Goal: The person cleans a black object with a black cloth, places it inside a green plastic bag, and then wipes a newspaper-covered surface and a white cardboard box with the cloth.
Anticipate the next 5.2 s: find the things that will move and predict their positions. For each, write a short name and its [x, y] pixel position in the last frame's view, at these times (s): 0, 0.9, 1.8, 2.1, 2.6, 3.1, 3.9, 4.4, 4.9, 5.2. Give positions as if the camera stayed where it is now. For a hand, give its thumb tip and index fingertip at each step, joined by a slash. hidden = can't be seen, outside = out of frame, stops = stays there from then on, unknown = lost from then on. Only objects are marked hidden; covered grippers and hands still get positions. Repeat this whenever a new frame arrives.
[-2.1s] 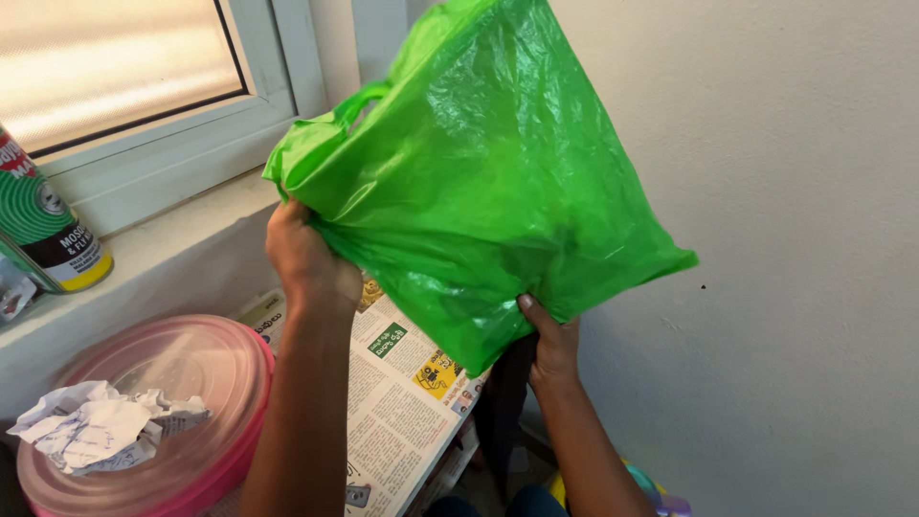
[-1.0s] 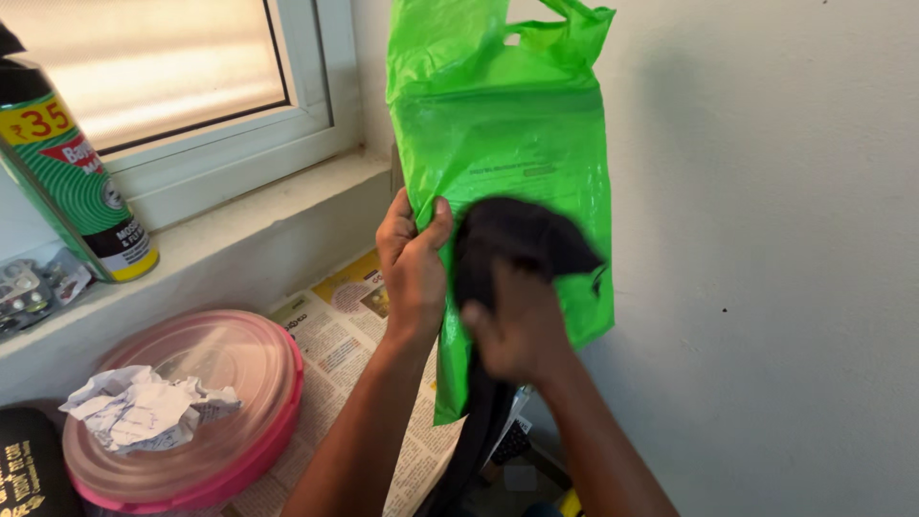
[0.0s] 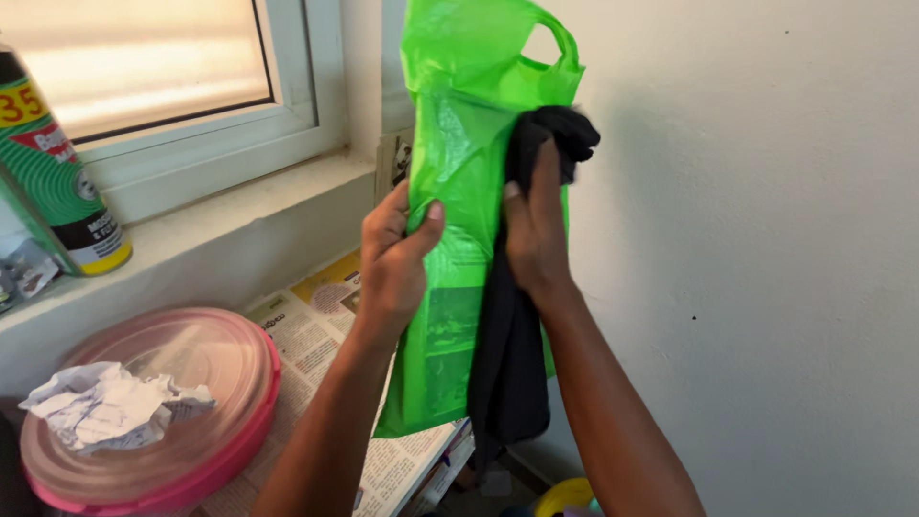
green plastic bag: [467, 215] [399, 195] [431, 247] [427, 157] [421, 206] [434, 171] [413, 171] [416, 165] [405, 165] [425, 160]
black cloth: [510, 309] [448, 294] [492, 178] [469, 239] [531, 322] [529, 363] [454, 285] [470, 321] [438, 281] [460, 334]
left hand: [441, 206]/[455, 183] [335, 192]/[343, 190] [405, 205]/[414, 196] [380, 196]/[387, 188] [341, 191]/[346, 182] [345, 196]/[324, 178] [412, 214]/[417, 207] [404, 215]/[403, 224] [377, 204]/[381, 199] [409, 215]/[411, 218]
right hand: [513, 187]/[544, 138] [419, 354]/[423, 311] [442, 225]/[452, 184] [424, 251]/[441, 203] [532, 245]/[538, 212] [514, 303]/[530, 275] [405, 352]/[426, 277] [470, 235]/[491, 207] [404, 331]/[428, 273] [453, 268]/[485, 222]

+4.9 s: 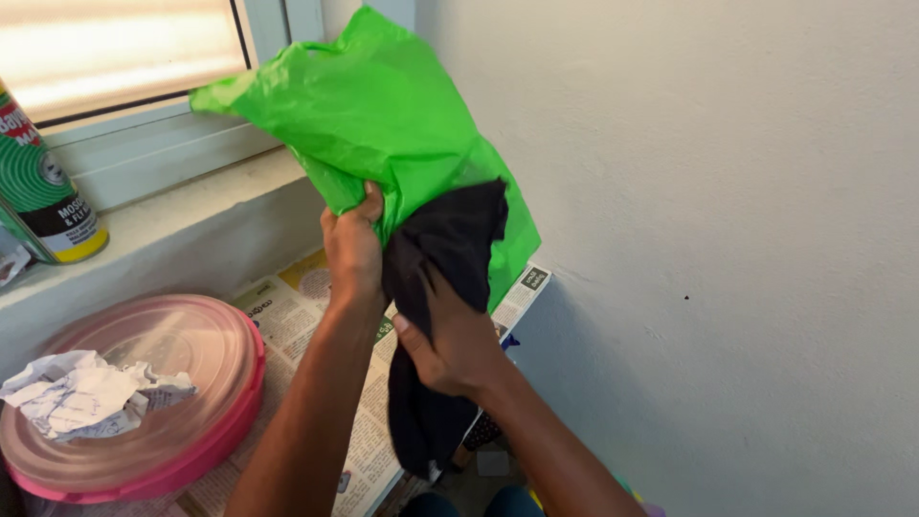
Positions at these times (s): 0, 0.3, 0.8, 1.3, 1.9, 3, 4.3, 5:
green plastic bag: [402, 144] [423, 137] [480, 227] [470, 205] [501, 216] [658, 485] outside outside
black cloth: [438, 266] [462, 321] [567, 313] [556, 339] [595, 400] outside outside outside
left hand: [373, 185]/[378, 180] [407, 197]/[409, 199] [432, 219]/[444, 209] [406, 199]/[410, 188] [441, 238]/[449, 215] [649, 513]/[645, 454] outside outside
right hand: [403, 318]/[428, 258] [454, 252]/[487, 203] [615, 170]/[566, 164] [588, 228]/[565, 219] [603, 340]/[608, 292] outside outside outside

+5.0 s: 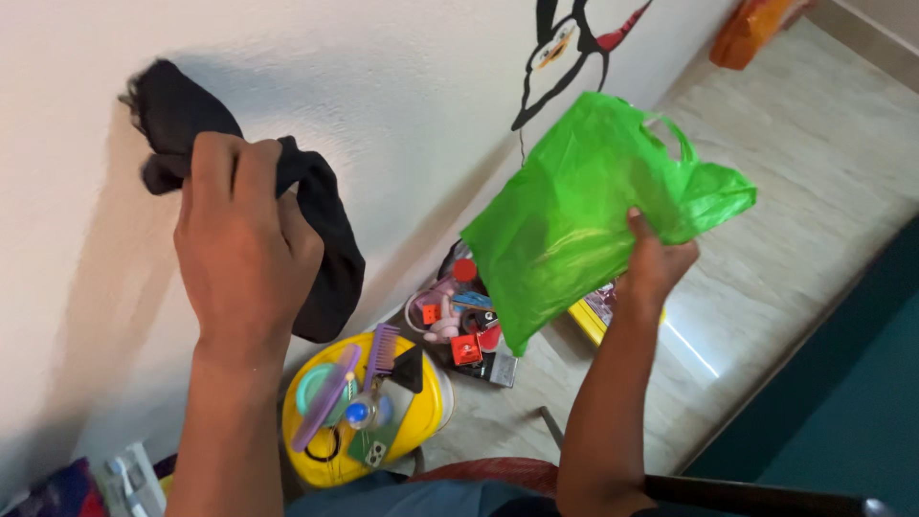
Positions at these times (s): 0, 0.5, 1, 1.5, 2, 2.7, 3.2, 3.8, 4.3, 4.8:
green plastic bag: [589, 215] [595, 225] [543, 223] [538, 225] [538, 225] [538, 225] hidden hidden hidden hidden
black cloth: [302, 208] [281, 170] [293, 242] [283, 166] [289, 259] outside outside outside outside outside
left hand: [286, 195]/[281, 157] [281, 186]/[286, 166] [272, 270]/[290, 253] [304, 187]/[303, 181] [277, 277]/[289, 261] outside outside outside outside outside
right hand: [631, 210]/[657, 193] [597, 228]/[623, 218] [517, 221]/[525, 213] [503, 255]/[511, 249] [487, 256]/[479, 260] outside outside outside outside outside

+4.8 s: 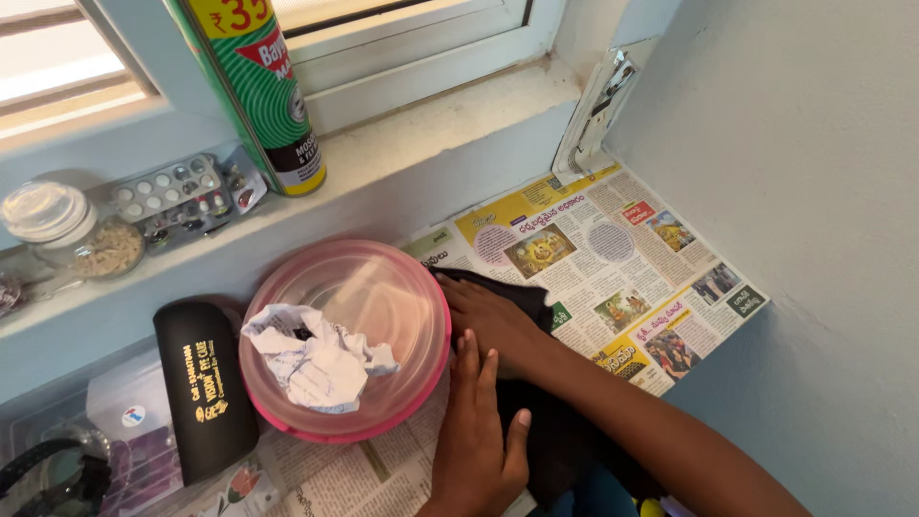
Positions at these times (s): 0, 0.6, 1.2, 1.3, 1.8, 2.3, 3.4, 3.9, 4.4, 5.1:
black cloth: [538, 395] [523, 356] [536, 324] [538, 323] [552, 319] [560, 304] [609, 307] [608, 320] [576, 315] [571, 283]
left hand: [524, 416]/[489, 353] [525, 418]/[490, 351] [520, 417]/[488, 351] [519, 418]/[487, 351] [517, 417]/[486, 353] [513, 418]/[484, 355] [510, 418]/[483, 356] [505, 413]/[480, 353] [522, 412]/[530, 366] [593, 147]/[582, 102]
right hand: [445, 346]/[425, 301] [419, 291]/[407, 258] [478, 247]/[467, 225] [486, 244]/[475, 222] [516, 229]/[512, 206] [543, 213]/[551, 193] [654, 227]/[658, 211] [610, 285]/[635, 238] [572, 268]/[573, 228] [581, 255]/[590, 219]

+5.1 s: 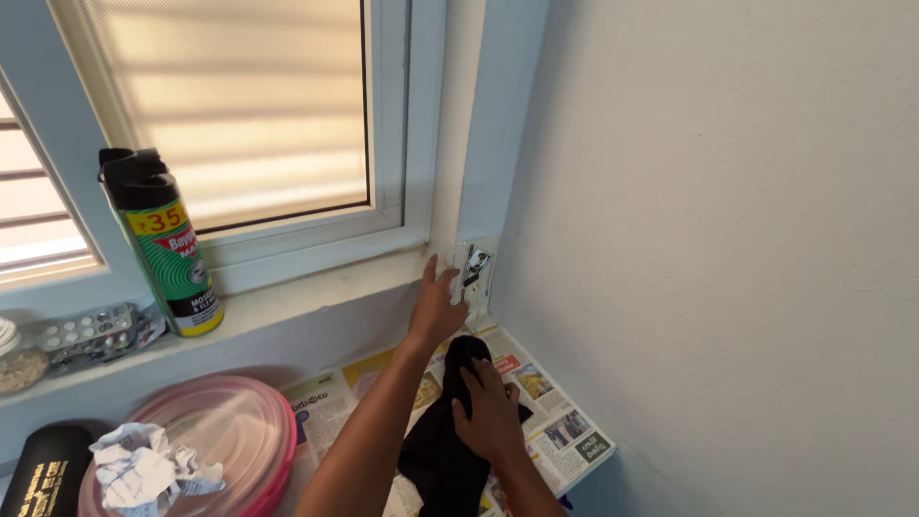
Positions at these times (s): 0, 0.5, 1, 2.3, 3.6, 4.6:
black cloth: [448, 431] [447, 445] [445, 439] [341, 432] [483, 333] [391, 451]
flat white cardboard box: [475, 280] [455, 277] [423, 410] outside hidden hidden
left hand: [465, 308]/[456, 272] [451, 298]/[443, 271] [374, 423]/[389, 425] outside outside outside
right hand: [456, 403]/[467, 368] [465, 398]/[469, 370] [470, 397]/[467, 375] [325, 474]/[302, 443] [479, 335]/[483, 324] [367, 497]/[347, 457]

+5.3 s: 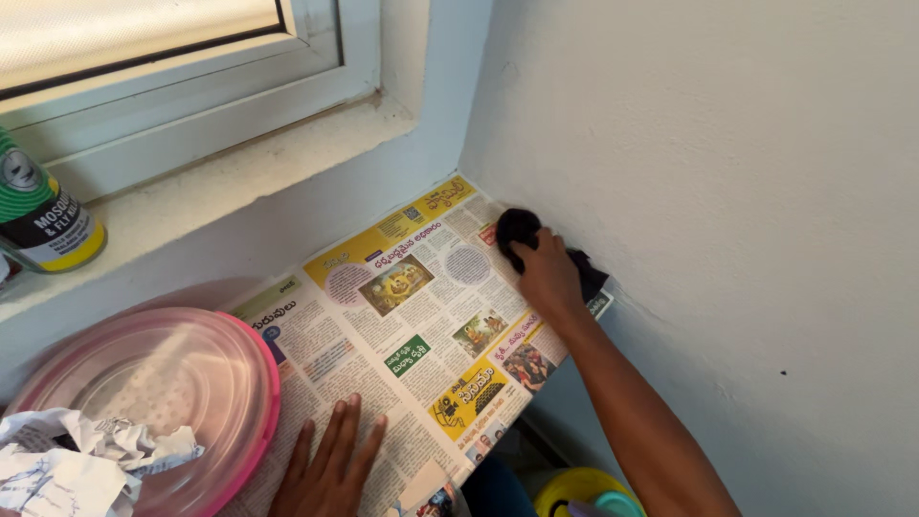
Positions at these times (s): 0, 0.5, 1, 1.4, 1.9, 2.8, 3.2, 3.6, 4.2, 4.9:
black cloth: [538, 251] [482, 337] [431, 351] [405, 245] [533, 231] [613, 377] [586, 403] [572, 404] [566, 446] [527, 476]
flat white cardboard box: [428, 497] [431, 493] [435, 489] [433, 485] [423, 496] [423, 513] stops
left hand: [386, 486]/[374, 417] [366, 467]/[358, 411] [363, 461]/[353, 410] [369, 464]/[359, 411] [395, 498]/[393, 426] outside/[397, 414] outside/[398, 420] outside/[400, 426] outside/[411, 449] outside/[382, 502]
right hand: [521, 270]/[506, 241] [469, 386]/[438, 369] [408, 386]/[394, 375] [356, 275]/[324, 251] [488, 238]/[490, 210] [627, 363]/[617, 349] [610, 404]/[607, 398] [599, 396]/[599, 390] [595, 422]/[599, 422] [562, 459]/[575, 462]

